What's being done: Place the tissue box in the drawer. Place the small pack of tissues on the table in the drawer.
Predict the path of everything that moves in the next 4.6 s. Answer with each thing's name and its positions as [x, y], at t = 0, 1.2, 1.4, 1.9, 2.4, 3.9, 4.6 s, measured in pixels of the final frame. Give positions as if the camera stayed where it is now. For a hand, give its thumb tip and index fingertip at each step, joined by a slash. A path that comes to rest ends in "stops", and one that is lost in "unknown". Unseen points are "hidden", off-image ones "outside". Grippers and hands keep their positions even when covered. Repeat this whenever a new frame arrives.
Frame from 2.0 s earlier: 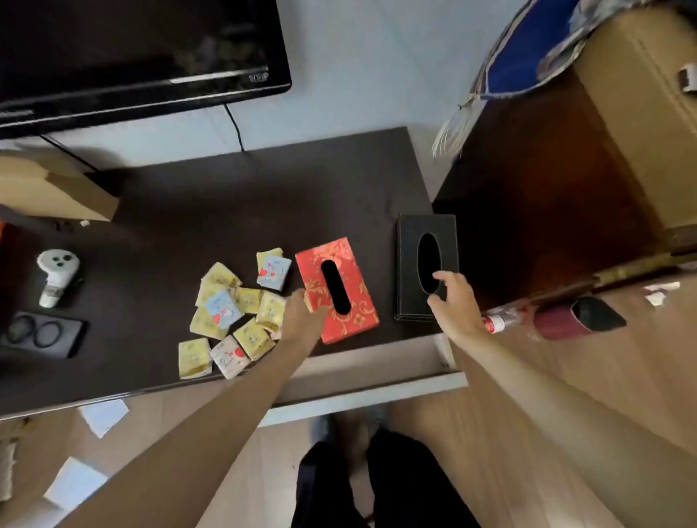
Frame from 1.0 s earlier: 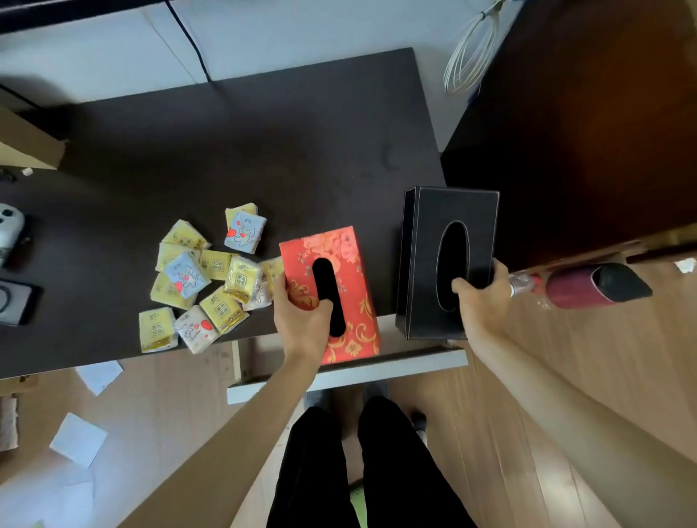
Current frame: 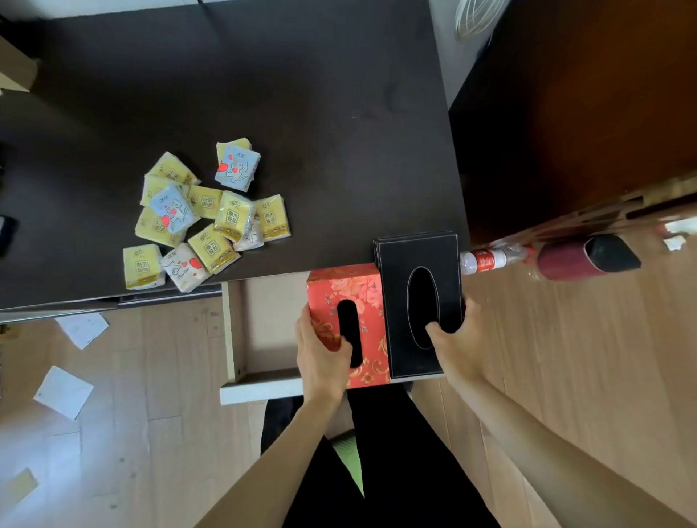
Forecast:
red floral tissue box: [350, 327] [345, 361] [346, 363] [348, 382] [358, 393] [339, 409] [339, 409]
black leather tissue box: [420, 306] [402, 344] [405, 345] [405, 371] [414, 379] [361, 398] [361, 398]
yellow tissue pack: [213, 248] [213, 248] [213, 248] [213, 248] [213, 248] [236, 276] [265, 322]
yellow tissue pack: [271, 218] [271, 218] [271, 218] [271, 218] [271, 218] [301, 259] [297, 320]
left hand: [345, 337]/[312, 303] [353, 336]/[343, 293] [356, 337]/[356, 306] [357, 348]/[339, 326] [366, 354]/[346, 330] [241, 297]/[227, 275] [271, 343]/[261, 296]
right hand: [430, 328]/[444, 300] [397, 297]/[407, 275] [394, 291]/[396, 276] [380, 309]/[393, 284] [392, 302]/[393, 299] [301, 277]/[307, 267] [294, 337]/[302, 325]

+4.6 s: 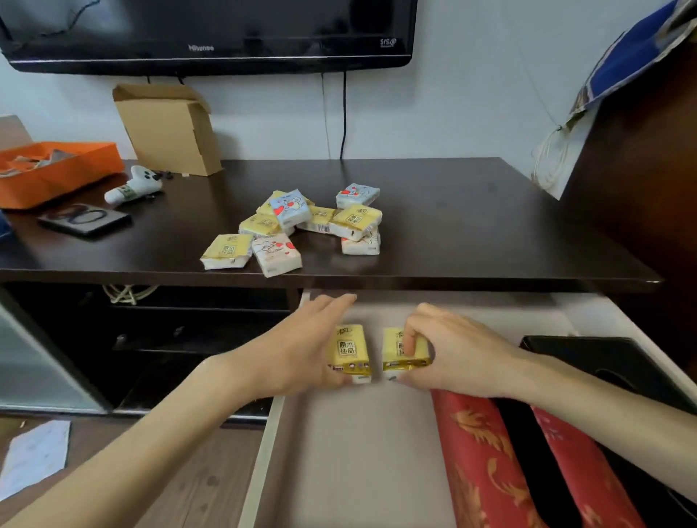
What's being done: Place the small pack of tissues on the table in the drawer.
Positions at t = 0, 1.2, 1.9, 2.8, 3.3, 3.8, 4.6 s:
yellow tissue pack: [350, 352] [365, 374] [359, 373] [359, 373] [359, 373] [365, 372] [372, 379]
yellow tissue pack: [403, 352] [403, 374] [401, 373] [401, 373] [401, 373] [398, 373] [402, 381]
yellow tissue pack: [227, 250] [227, 250] [238, 254] [291, 378] [366, 462] [356, 458] [360, 443]
yellow tissue pack: [355, 220] [355, 220] [355, 219] [392, 390] [409, 447] [414, 447] [416, 448]
left hand: [354, 386]/[360, 296] [378, 401]/[380, 347] [247, 277]/[245, 235] [304, 419]/[299, 361] [384, 493]/[359, 440] [349, 458]/[363, 373] [363, 438]/[361, 394]
right hand: [395, 380]/[413, 356] [393, 397]/[389, 363] [343, 236]/[369, 199] [403, 437]/[386, 370] [409, 479]/[425, 440] [415, 467]/[418, 397] [413, 445]/[428, 397]

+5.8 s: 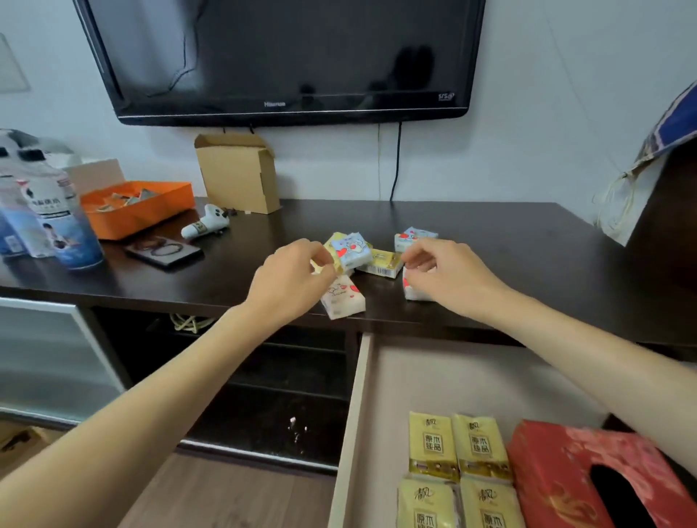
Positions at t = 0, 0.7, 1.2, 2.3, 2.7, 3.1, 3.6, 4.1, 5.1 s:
yellow tissue pack: hidden [297, 275] [307, 262] outside outside outside stops
yellow tissue pack: [380, 262] [369, 270] [381, 256] outside outside outside outside stops
left hand: [332, 264]/[332, 264] [311, 275]/[296, 280] [312, 271]/[302, 237] outside outside outside [442, 466]/[452, 420] [444, 481]/[429, 439] [336, 254]/[333, 244]
right hand: [407, 274]/[398, 265] [368, 277]/[380, 268] [379, 270]/[381, 238] outside/[508, 509] outside outside [470, 459]/[474, 429] [472, 461]/[473, 445] [392, 252]/[380, 247]

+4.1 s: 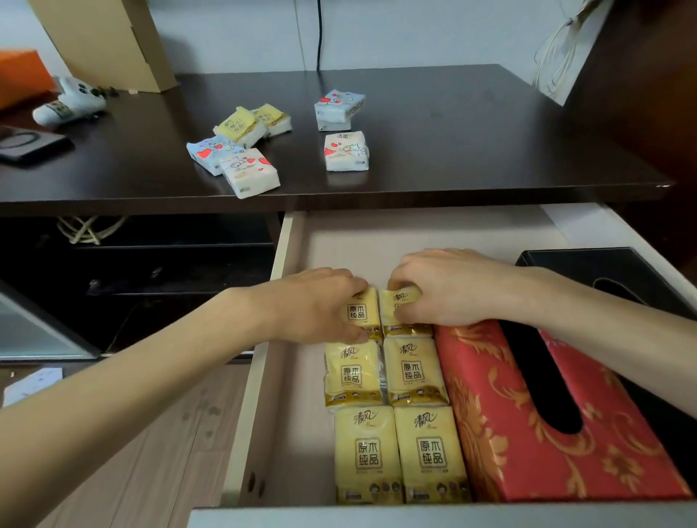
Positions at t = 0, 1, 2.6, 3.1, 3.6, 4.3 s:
yellow tissue pack: [240, 126] [240, 126] [338, 306] [371, 443] [357, 452] [349, 420]
yellow tissue pack: [271, 119] [271, 119] hidden hidden [429, 447] [424, 415]
left hand: [369, 337]/[357, 306] [234, 118]/[231, 107] [347, 363]/[356, 302] [384, 491]/[391, 441] [372, 465]/[385, 421] [306, 225]/[310, 213]
right hand: [395, 316]/[397, 304] [305, 112]/[290, 108] unknown

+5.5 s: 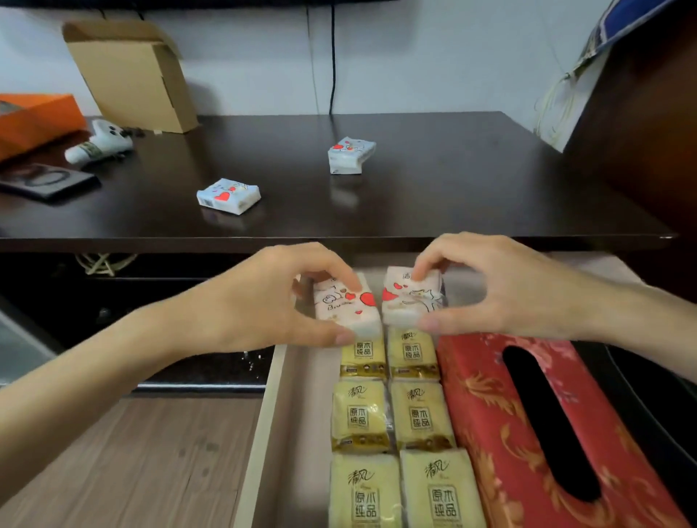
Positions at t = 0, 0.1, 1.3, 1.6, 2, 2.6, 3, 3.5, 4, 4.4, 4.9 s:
yellow tissue pack: [344, 168] [344, 168] [344, 168] [344, 168] [344, 168] [344, 168] [344, 168] [344, 168] [341, 163] [368, 276] [449, 504]
pale pink cartoon tissue pack: [347, 305] [354, 351] [363, 406] stops
pale pink cartoon tissue pack: [412, 296] [420, 339] [421, 403] stops
blue cartoon tissue pack: [229, 196] [229, 196] [229, 196] [242, 189] [263, 180] [366, 332] [365, 340] stops
blue cartoon tissue pack: [352, 150] [352, 150] [352, 150] [349, 150] [367, 128] [416, 323] [409, 342] stops
left hand: [351, 339]/[363, 291] [357, 385]/[371, 333] [327, 272]/[327, 252] [260, 191]/[232, 169] [276, 190]/[265, 157] [373, 361]/[393, 303] [381, 358]/[389, 320] [367, 325]/[380, 282] [327, 298]/[329, 310] [323, 373]/[337, 372] outside
right hand: [418, 326]/[413, 280] [431, 370]/[416, 318] [372, 198]/[369, 192] [336, 163]/[363, 122] [356, 145]/[374, 107] [421, 353]/[411, 297] [408, 367]/[397, 323] [376, 182]/[371, 176] [338, 179]/[343, 156] [357, 301]/[380, 270] outside/[474, 504]

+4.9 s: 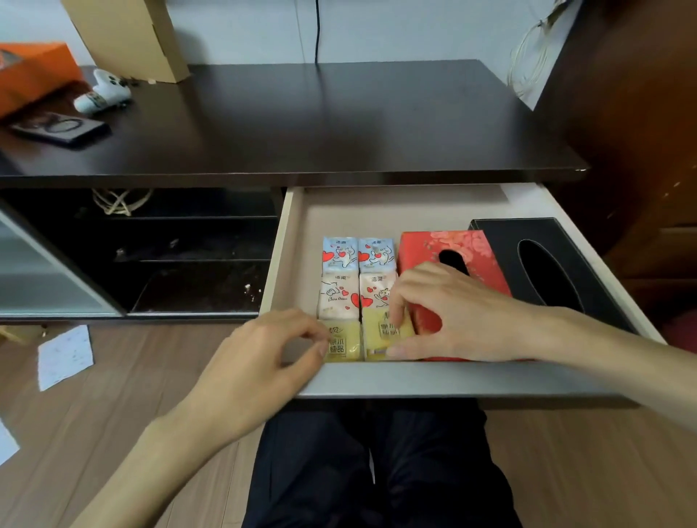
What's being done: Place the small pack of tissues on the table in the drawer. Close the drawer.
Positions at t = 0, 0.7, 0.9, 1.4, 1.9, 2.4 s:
drawer with silver front edge: [441, 288] [441, 288] [441, 288] [421, 251] [419, 231] [416, 230]
left hand: [323, 344]/[332, 342] [332, 385]/[322, 370] [325, 378]/[315, 374] [338, 299]/[323, 290] [328, 245]/[317, 224] [334, 280]/[285, 239]
right hand: [388, 350]/[403, 332] [516, 394]/[537, 322] [508, 370]/[533, 322] [482, 291]/[502, 255] [478, 247]/[492, 218] [472, 251]/[553, 240]

